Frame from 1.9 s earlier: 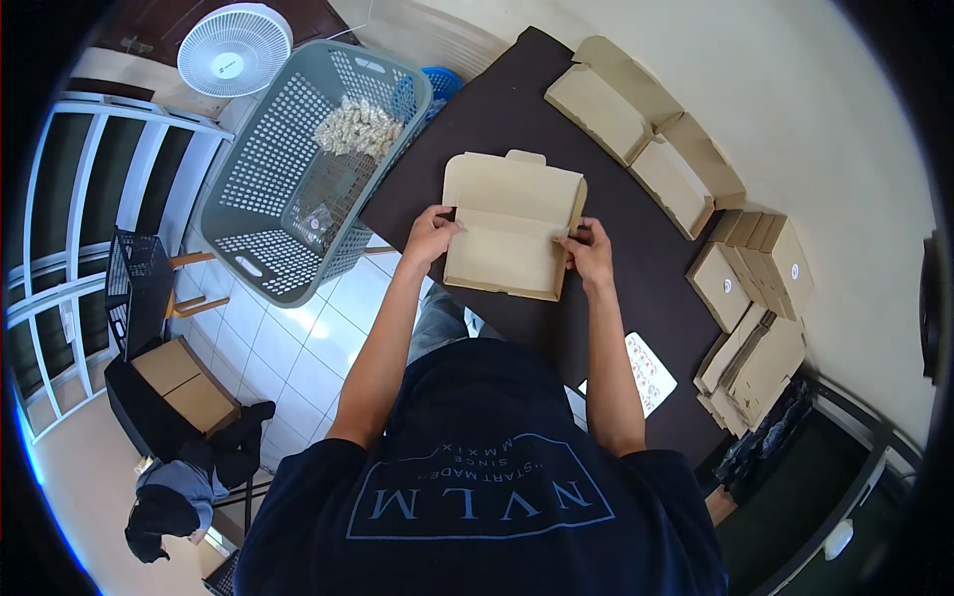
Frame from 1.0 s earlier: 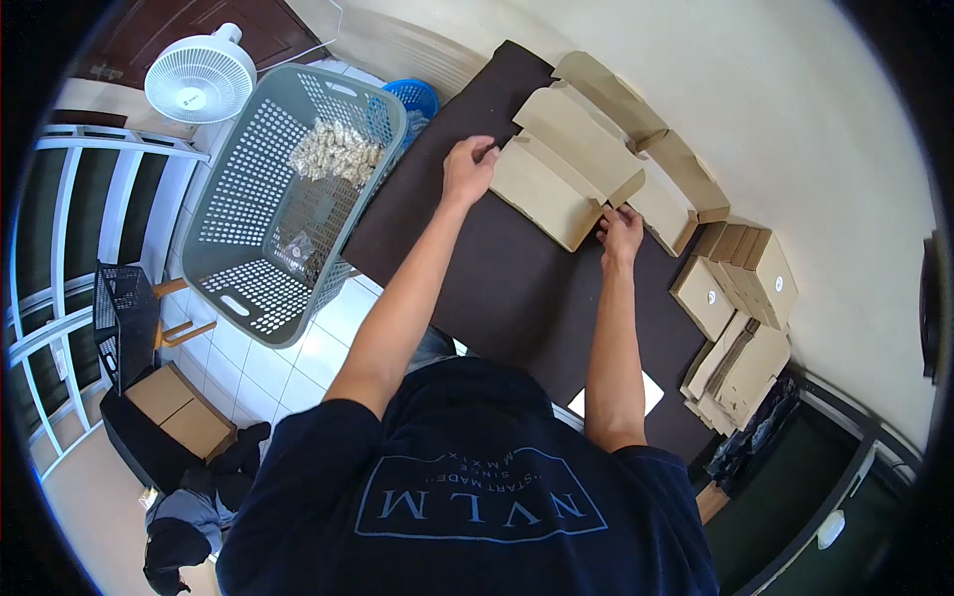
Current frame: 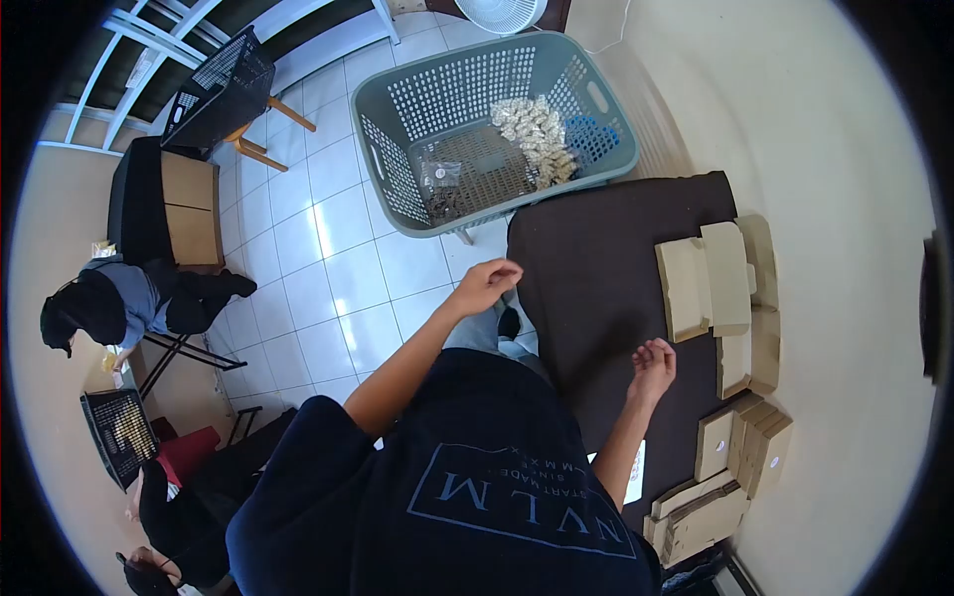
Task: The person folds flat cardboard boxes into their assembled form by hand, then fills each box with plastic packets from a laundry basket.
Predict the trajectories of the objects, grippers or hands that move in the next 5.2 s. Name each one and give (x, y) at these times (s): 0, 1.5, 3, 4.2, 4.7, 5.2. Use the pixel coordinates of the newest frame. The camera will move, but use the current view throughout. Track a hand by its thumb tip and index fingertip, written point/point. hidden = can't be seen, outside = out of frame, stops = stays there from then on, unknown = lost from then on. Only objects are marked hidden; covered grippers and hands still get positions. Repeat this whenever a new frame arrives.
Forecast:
clear packet of white pieces: hidden (491, 103) (703, 389) (655, 358) (709, 330) (677, 322)
clear packet of white pieces: hidden (488, 105) (679, 332) (626, 305) (616, 286) (591, 297)
left hand: (517, 277)/(521, 273) (319, 187)/(324, 194) (702, 370)/(715, 341) (656, 332)/(657, 315) (648, 303)/(643, 296) (605, 269)/(621, 282)
right hand: (659, 341)/(657, 341) (488, 105)/(495, 101) (708, 384)/(717, 371) (688, 387)/(685, 386) (703, 329)/(704, 323) (677, 320)/(684, 307)

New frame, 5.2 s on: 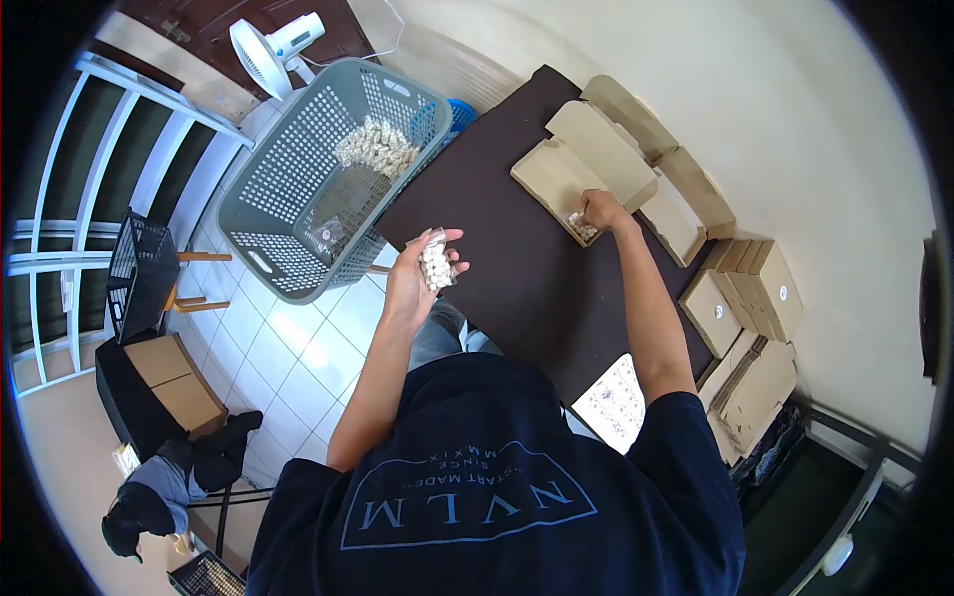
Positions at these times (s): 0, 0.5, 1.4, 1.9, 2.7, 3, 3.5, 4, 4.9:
clear packet of white pieces: (435, 262) (446, 264) (457, 262) (471, 297) (589, 217) (586, 217) (589, 208) stops
clear packet of white pieces: hidden hidden hidden hidden hidden hidden hidden (345, 167) (379, 177)
left hand: (422, 232)/(449, 232) (437, 242)/(444, 241) (437, 250)/(445, 244) (466, 281)/(465, 281) (356, 237)/(360, 232) (332, 178)/(336, 179) (343, 179)/(338, 174) (349, 168)/(347, 167) (369, 170)/(381, 163)
right hand: (581, 223)/(582, 207) (559, 200)/(568, 182) (469, 260)/(477, 239) (484, 284)/(483, 284) (597, 196)/(599, 197) (601, 198)/(601, 179) (571, 218)/(579, 215) (520, 246)/(527, 239) (384, 181)/(382, 166)

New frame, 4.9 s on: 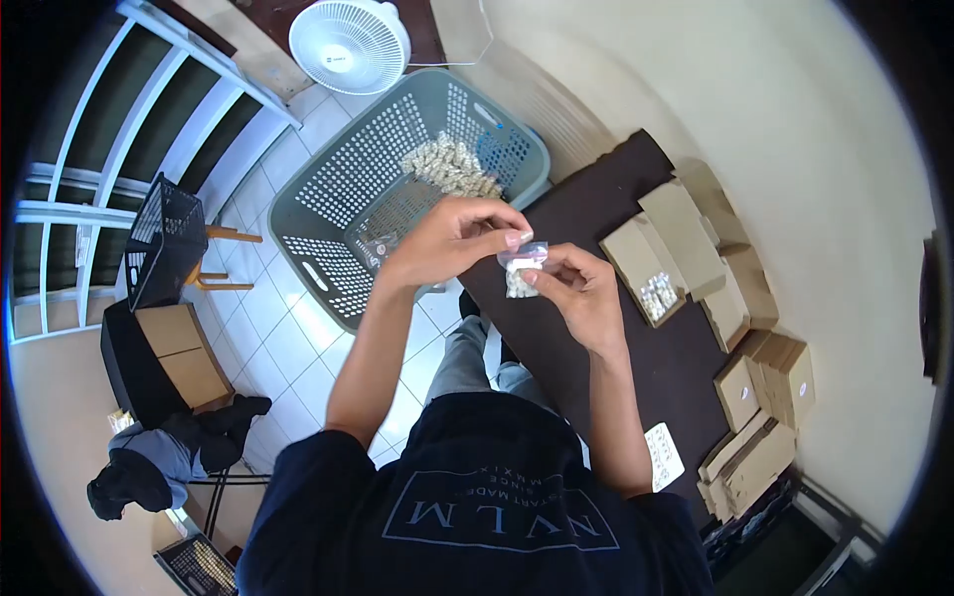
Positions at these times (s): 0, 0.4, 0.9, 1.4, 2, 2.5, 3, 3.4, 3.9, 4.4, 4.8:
clear packet of white pieces: (523, 270) (566, 371) (574, 393) (560, 398) (554, 398) (569, 391) (653, 278) (638, 276) stops
left hand: (518, 263)/(528, 254) (564, 362)/(567, 358) (580, 378)/(581, 378) (560, 387)/(563, 383) (560, 381)/(558, 385) (573, 380)/(579, 368) (484, 293)/(485, 277) (415, 206)/(418, 202) (443, 180)/(445, 179) (453, 156)/(451, 143) (440, 156)/(433, 148)
right hand: (529, 276)/(527, 257) (580, 373)/(583, 368) (594, 392)/(589, 391) (580, 398)/(577, 395) (574, 399)/(580, 407) (577, 390)/(583, 373) (661, 285)/(666, 283) (649, 280)/(652, 276) (655, 299)/(661, 300) (625, 362)/(625, 364) (614, 324)/(618, 329)

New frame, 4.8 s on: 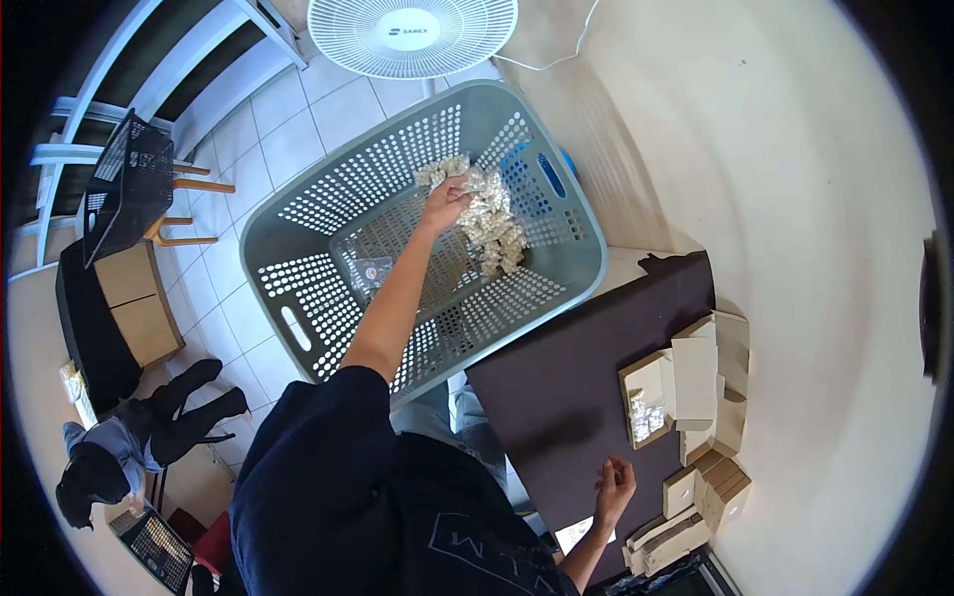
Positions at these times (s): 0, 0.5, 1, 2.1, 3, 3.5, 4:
clear packet of white pieces: (467, 183) (461, 218) (588, 491) (549, 538) (661, 430) (653, 402) (649, 397)
left hand: (472, 196)/(466, 179) (469, 227)/(463, 223) (573, 511)/(588, 485) (562, 531)/(557, 531) (533, 498)/(528, 491) (509, 486)/(508, 476) (489, 433)/(488, 422)
right hand: (607, 463)/(608, 461) (612, 457)/(614, 452) (612, 503)/(612, 493) (567, 551)/(569, 547) (670, 436)/(665, 436) (659, 424)/(663, 419) (639, 415)/(655, 398)

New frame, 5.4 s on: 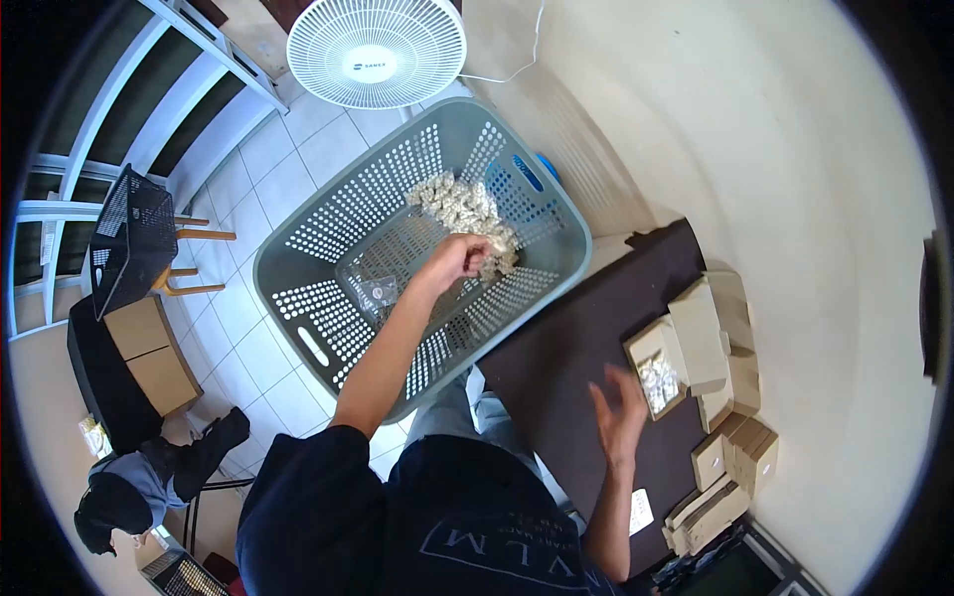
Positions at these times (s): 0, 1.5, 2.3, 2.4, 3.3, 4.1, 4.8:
clear packet of white pieces: (493, 247) (606, 526) (577, 524) (574, 519) (650, 359) (642, 353) (642, 353)
left hand: (484, 239)/(482, 253) (605, 515)/(608, 512) (581, 504)/(576, 507) (577, 500)/(572, 503) (466, 327)/(466, 315) (452, 223)/(451, 221) (460, 204)/(448, 199)
right hand: (592, 391)/(608, 369) (617, 522)/(614, 523) (594, 526)/(597, 524) (593, 524)/(596, 522) (658, 361)/(660, 355) (657, 359)/(661, 357) (635, 412)/(633, 412)

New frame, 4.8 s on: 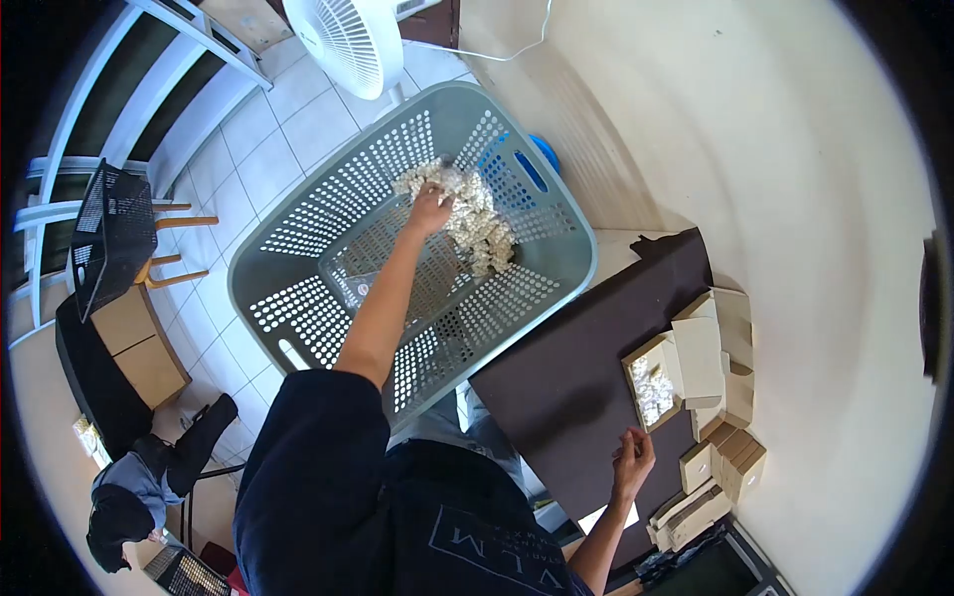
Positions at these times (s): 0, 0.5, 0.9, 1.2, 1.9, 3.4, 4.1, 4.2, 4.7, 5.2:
clear packet of white pieces: (443, 183) (579, 393) (622, 525) (628, 569) (624, 589) (611, 583) (612, 571) (611, 570) (565, 535) (664, 375)
left hand: (453, 198)/(440, 190) (534, 446)/(546, 417) (574, 543)/(593, 539) (631, 566)/(636, 557) (637, 580)/(635, 576) (625, 576)/(621, 572) (625, 568)/(617, 564) (624, 566)/(619, 561) (581, 528)/(577, 522) (470, 415)/(473, 394)
right hand: (630, 433)/(627, 431) (597, 421)/(584, 396) (631, 530)/(642, 500) (629, 573)/(649, 558) (640, 593)/(643, 584) (638, 579)/(634, 576) (649, 565)/(642, 560) (632, 567)/(631, 560) (572, 536)/(575, 533) (668, 380)/(674, 380)

